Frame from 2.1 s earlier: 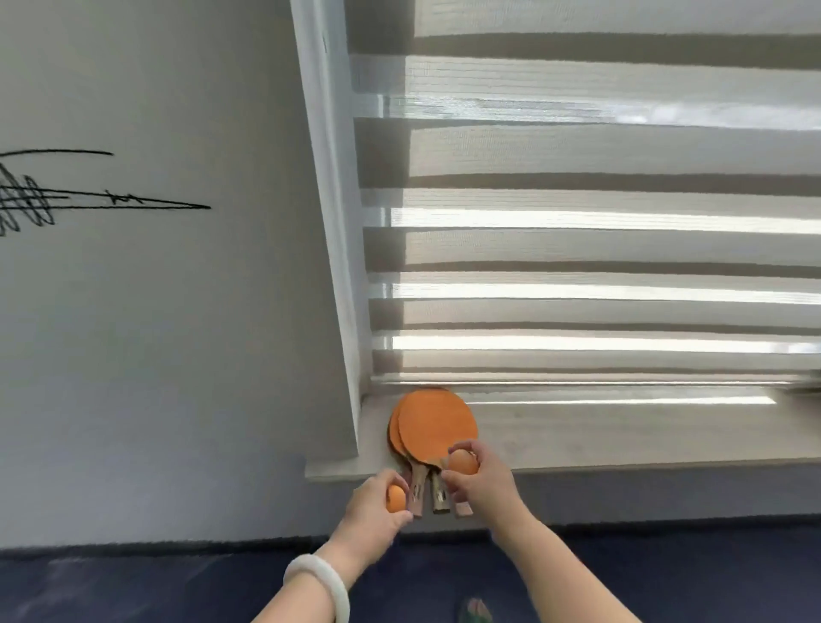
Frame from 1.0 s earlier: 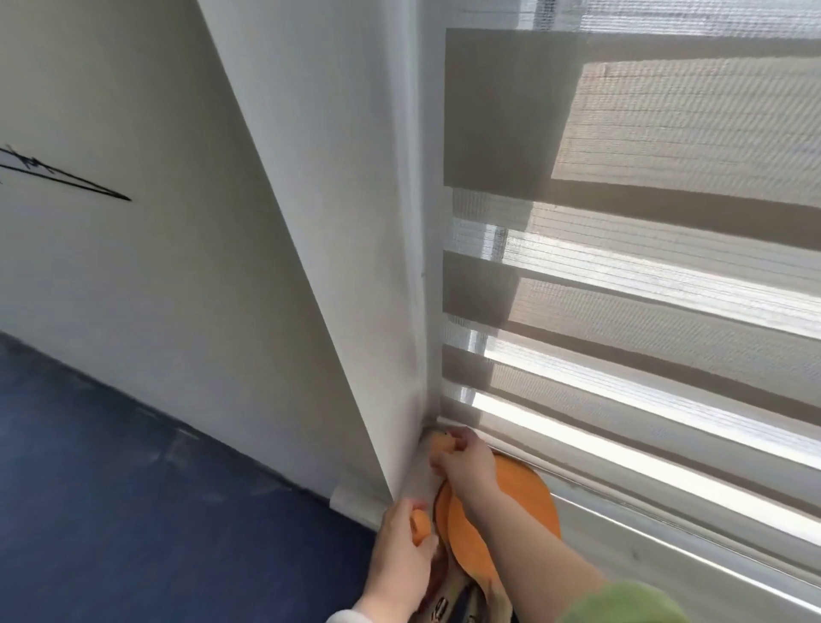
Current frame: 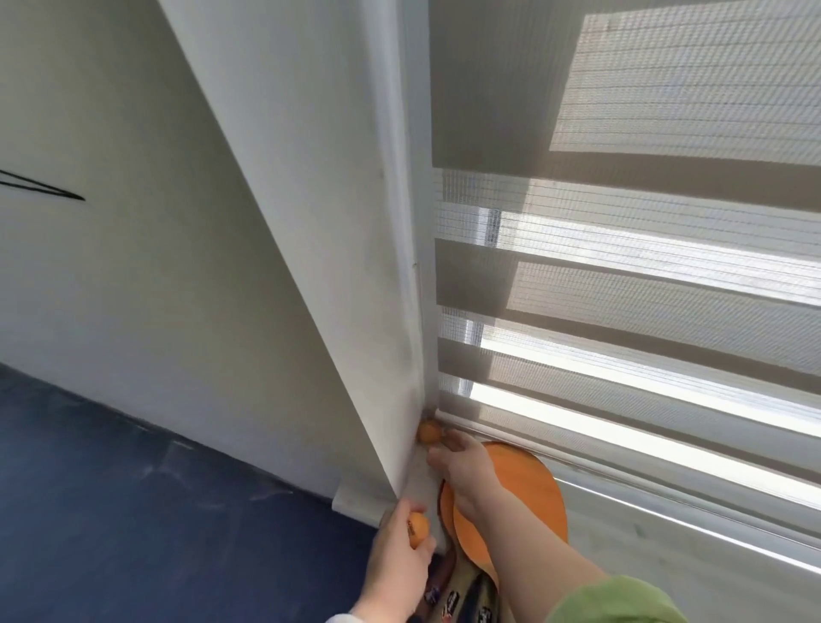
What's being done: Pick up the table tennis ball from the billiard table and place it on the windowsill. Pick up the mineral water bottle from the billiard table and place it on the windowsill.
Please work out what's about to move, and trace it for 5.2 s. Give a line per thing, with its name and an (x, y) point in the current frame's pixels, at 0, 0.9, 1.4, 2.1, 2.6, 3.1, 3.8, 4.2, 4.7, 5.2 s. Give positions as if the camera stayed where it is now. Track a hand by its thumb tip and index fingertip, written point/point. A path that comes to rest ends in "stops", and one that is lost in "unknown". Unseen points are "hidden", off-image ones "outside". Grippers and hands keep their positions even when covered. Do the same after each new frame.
orange table tennis ball: (417, 527) (431, 466) (446, 448) stops
left hand: (426, 535)/(427, 505) (440, 475)/(429, 453) (455, 466)/(452, 445) (443, 488)/(431, 453) (432, 532)/(424, 489) outside unknown
right hand: (429, 461)/(442, 431) (465, 471)/(473, 438) (482, 476)/(491, 446) (476, 499)/(482, 466) (465, 534)/(473, 497) outside unknown

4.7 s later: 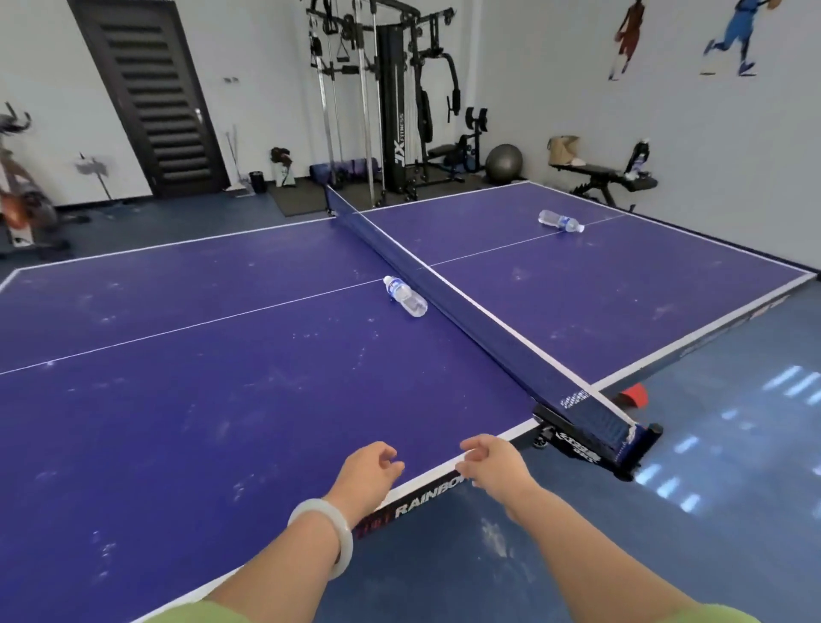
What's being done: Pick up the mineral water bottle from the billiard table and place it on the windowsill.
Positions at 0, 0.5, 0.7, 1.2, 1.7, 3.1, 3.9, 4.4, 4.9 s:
clear water bottle with blue label: (405, 297) (405, 297) (405, 297) (405, 297) (399, 293) (740, 622) hidden hidden hidden
left hand: (400, 461)/(395, 454) (382, 359)/(366, 353) (384, 360)/(353, 346) (397, 356)/(346, 343) (396, 359)/(346, 346) (612, 519)/(605, 501) unknown
right hand: (459, 466)/(460, 449) (423, 356)/(424, 349) (417, 348)/(419, 343) (400, 303)/(417, 291) (397, 310)/(411, 295) outside unknown

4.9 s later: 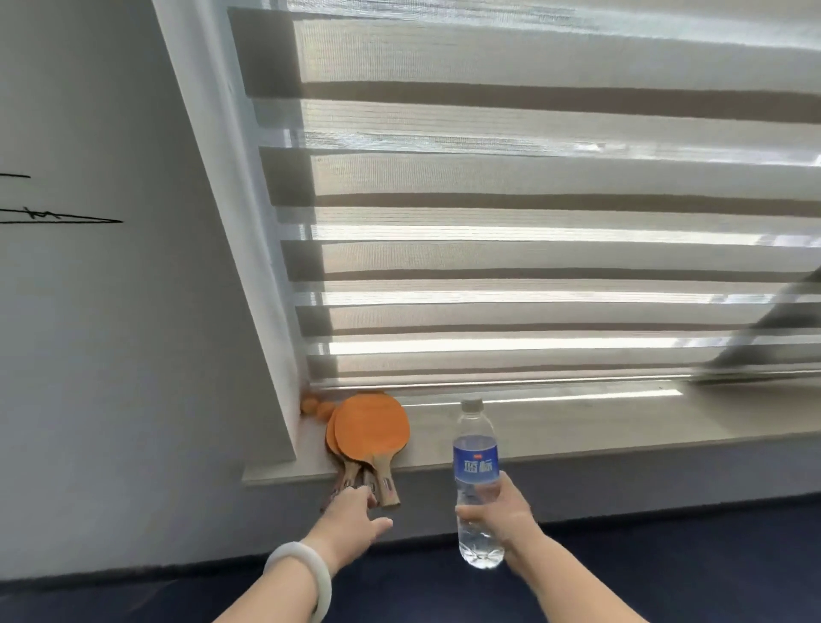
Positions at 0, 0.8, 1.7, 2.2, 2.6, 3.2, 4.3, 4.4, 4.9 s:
clear water bottle with blue label: (477, 484) (427, 380) (420, 382) (423, 380) (423, 380) hidden hidden hidden hidden
left hand: (391, 518)/(376, 504) (373, 457)/(360, 454) (376, 455)/(359, 454) (379, 454)/(365, 453) (331, 469)/(311, 470) outside unknown
right hand: (456, 522)/(470, 488) (417, 411)/(425, 393) (409, 413)/(420, 394) (422, 423)/(434, 419) (347, 452)/(349, 442) outside unknown

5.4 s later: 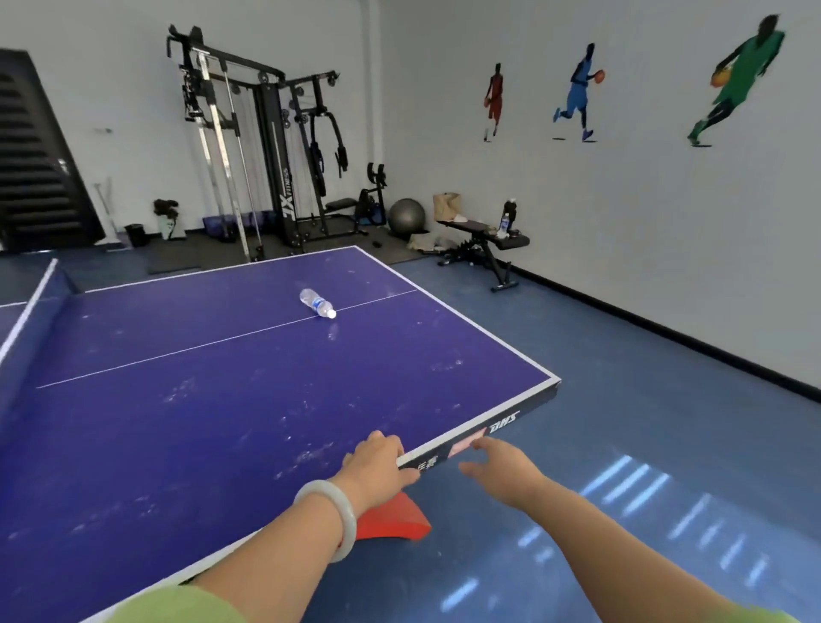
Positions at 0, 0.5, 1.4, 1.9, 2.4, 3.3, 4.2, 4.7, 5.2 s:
clear water bottle with blue label: (317, 303) (317, 303) (317, 303) (317, 303) (320, 305) (359, 337) (329, 350) (336, 351) (359, 350)
left hand: (417, 468)/(400, 455) (379, 371)/(366, 369) (352, 344)/(323, 338) (345, 348)/(311, 341) (344, 347)/(310, 342) (364, 368)/(330, 355) (346, 364)/(318, 359) (349, 372)/(316, 362) (350, 377)/(316, 363)
right hand: (464, 463)/(473, 445) (417, 353)/(423, 346) (365, 326)/(366, 320) (330, 317)/(341, 311) (329, 318)/(336, 318) (373, 353)/(374, 345) (339, 354)/(320, 337) (341, 354)/(324, 341) (363, 354)/(352, 344)

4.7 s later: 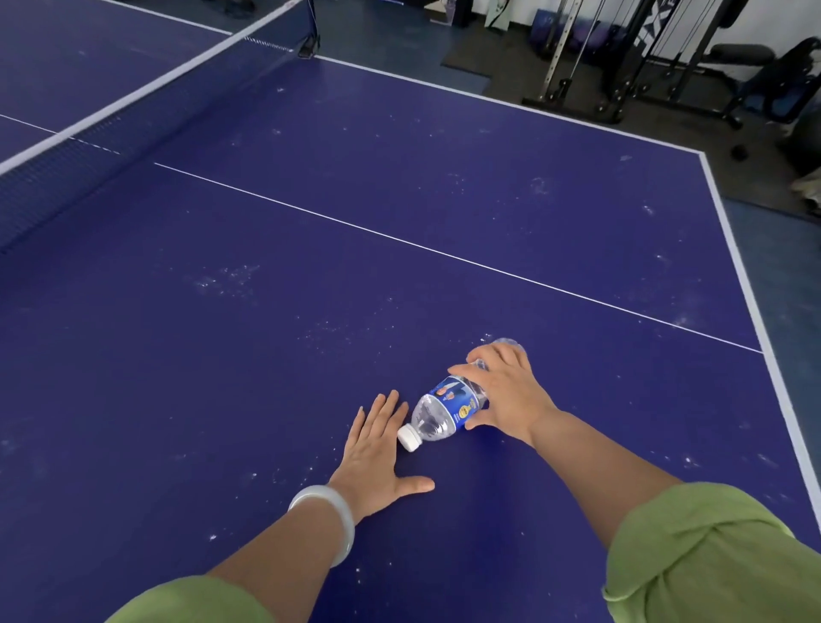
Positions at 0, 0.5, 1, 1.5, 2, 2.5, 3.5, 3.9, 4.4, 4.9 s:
clear water bottle with blue label: (462, 394) (499, 435) (524, 475) outside hidden hidden hidden hidden hidden hidden
left hand: (434, 476)/(404, 395) (430, 483)/(403, 396) (433, 510)/(409, 421) outside unknown
right hand: (461, 414)/(453, 362) (499, 454)/(499, 411) (506, 502)/(530, 455) outside unknown

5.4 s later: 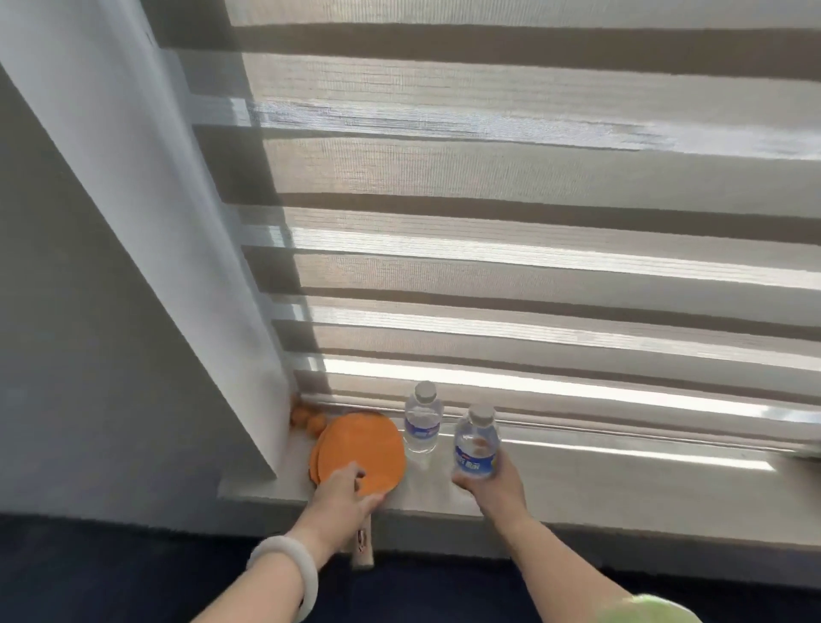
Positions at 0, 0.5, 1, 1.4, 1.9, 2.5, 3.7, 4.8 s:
clear water bottle with blue label: (476, 452) (475, 439) (460, 416) (461, 418) (461, 418) hidden hidden hidden
left hand: (381, 495)/(366, 473) (406, 495)/(387, 476) (407, 493)/(388, 476) (414, 489)/(393, 472) (354, 539)/(330, 524) outside unknown
right hand: (451, 484)/(469, 453) (450, 473)/(465, 448) (448, 456)/(461, 425) (464, 466)/(472, 436) (407, 532)/(405, 501) outside outside outside

